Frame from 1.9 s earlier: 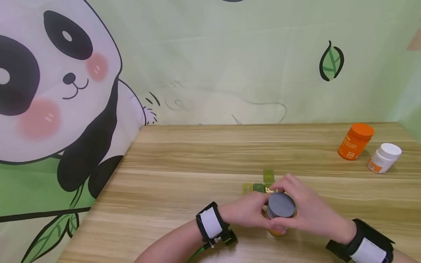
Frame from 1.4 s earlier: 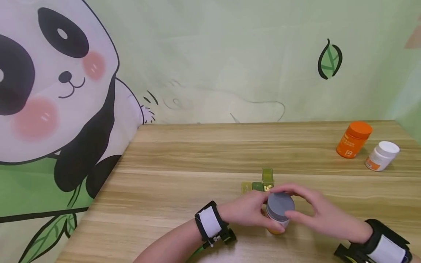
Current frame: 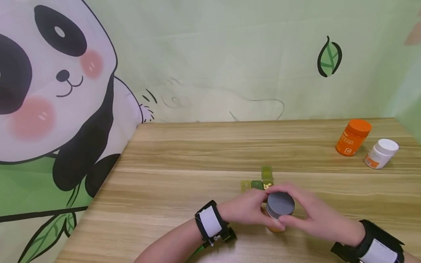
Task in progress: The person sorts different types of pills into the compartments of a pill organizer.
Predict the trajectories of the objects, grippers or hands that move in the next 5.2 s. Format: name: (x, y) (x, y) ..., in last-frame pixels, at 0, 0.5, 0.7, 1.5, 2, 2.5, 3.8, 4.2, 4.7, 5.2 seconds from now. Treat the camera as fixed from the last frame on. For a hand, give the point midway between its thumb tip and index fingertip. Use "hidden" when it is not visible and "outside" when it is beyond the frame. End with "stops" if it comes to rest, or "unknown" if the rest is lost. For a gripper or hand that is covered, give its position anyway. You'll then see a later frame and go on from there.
left hand: (274, 211) (275, 210) (274, 211) (274, 210) (277, 210) (277, 212) (277, 211) (276, 211) (276, 208) (255, 193)
right hand: (265, 199) (272, 198) (264, 198) (259, 201) (276, 198) (259, 196) (268, 200) stops

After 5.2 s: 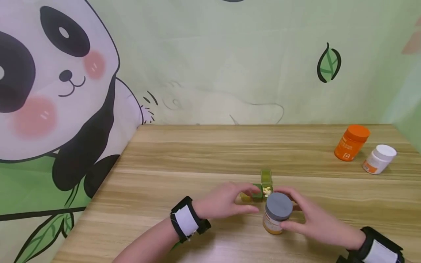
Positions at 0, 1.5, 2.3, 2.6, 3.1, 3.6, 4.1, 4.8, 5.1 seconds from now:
white and yellow labeled pill bottle: (275, 220) (286, 161) (284, 155) stops
gray bottle cap: (279, 205) (290, 146) (286, 140) stops
left hand: (255, 196) (251, 186) (246, 184) (245, 186) stops
right hand: (267, 200) (276, 147) (284, 144) (259, 165) (256, 166) (258, 174) (260, 187) (258, 194) (250, 186)

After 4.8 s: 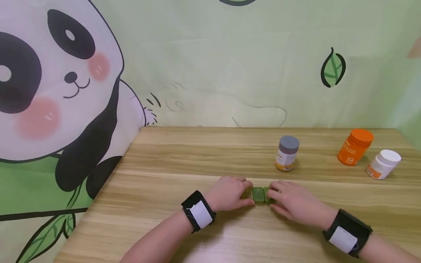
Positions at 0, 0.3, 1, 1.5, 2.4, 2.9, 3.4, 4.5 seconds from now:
orange pill bottle: (353, 151) (353, 151) (353, 151) (353, 151) (353, 151) (353, 151) (353, 151) (333, 172)
orange bottle cap: (362, 137) (362, 137) (362, 137) (362, 137) (362, 137) (362, 137) (362, 137) (338, 155)
left hand: (247, 190) (246, 189) (243, 191) (243, 192) (244, 191) (245, 184) (244, 171) (246, 178)
right hand: (261, 197) (252, 189) (250, 194) (252, 192) (251, 173) (283, 163) (345, 127) (317, 154)

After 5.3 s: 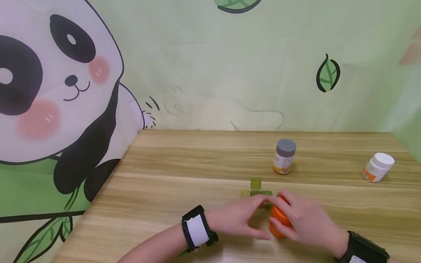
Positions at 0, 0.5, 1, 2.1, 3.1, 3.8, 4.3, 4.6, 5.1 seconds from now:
orange pill bottle: (279, 223) (265, 230) (266, 233) (269, 236) (269, 235) (268, 234) (269, 230) stops
orange bottle cap: (282, 208) (268, 221) (269, 217) (271, 219) (271, 219) (272, 218) (283, 204) (301, 197) (313, 179)
left hand: (265, 210) (266, 224) (265, 227) stops
right hand: (263, 203) (250, 212) (253, 212) (272, 212) (269, 207) (259, 210) (263, 198) (283, 194) (294, 180)

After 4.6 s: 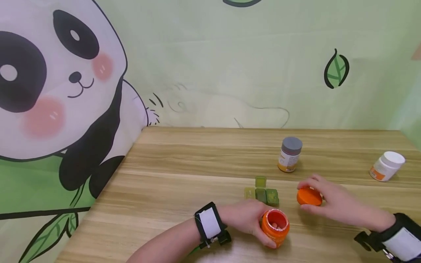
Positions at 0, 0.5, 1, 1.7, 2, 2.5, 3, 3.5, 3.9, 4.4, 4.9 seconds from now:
orange pill bottle: (274, 229) (274, 229) (274, 229) (274, 229) (275, 230) (275, 230) (275, 230) (293, 200) (286, 191) (279, 192) (278, 192)
orange bottle cap: (309, 197) (322, 178) (319, 180) (318, 184) (322, 183) stops
left hand: (271, 227) (271, 228) (270, 228) (271, 228) (267, 219) (248, 188) (247, 192) stops
right hand: (288, 193) (300, 179) (303, 177) (302, 180) (294, 187) (266, 216) (263, 218) (273, 188) (270, 187) (265, 187) (265, 185)

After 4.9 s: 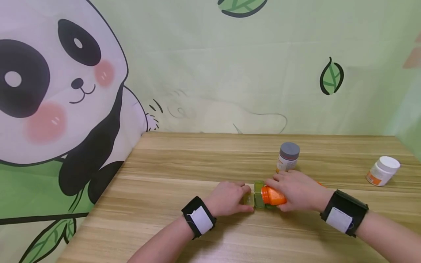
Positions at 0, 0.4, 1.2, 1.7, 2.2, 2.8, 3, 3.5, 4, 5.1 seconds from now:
orange pill bottle: (277, 196) (276, 196) (274, 195) (274, 195) (274, 195) (274, 194) (274, 193) (280, 194) (288, 211) (276, 227)
right hand: (264, 189) (264, 190) (265, 189) (266, 190) (266, 190) (266, 189) (266, 188) (267, 190) (270, 202) (284, 193)

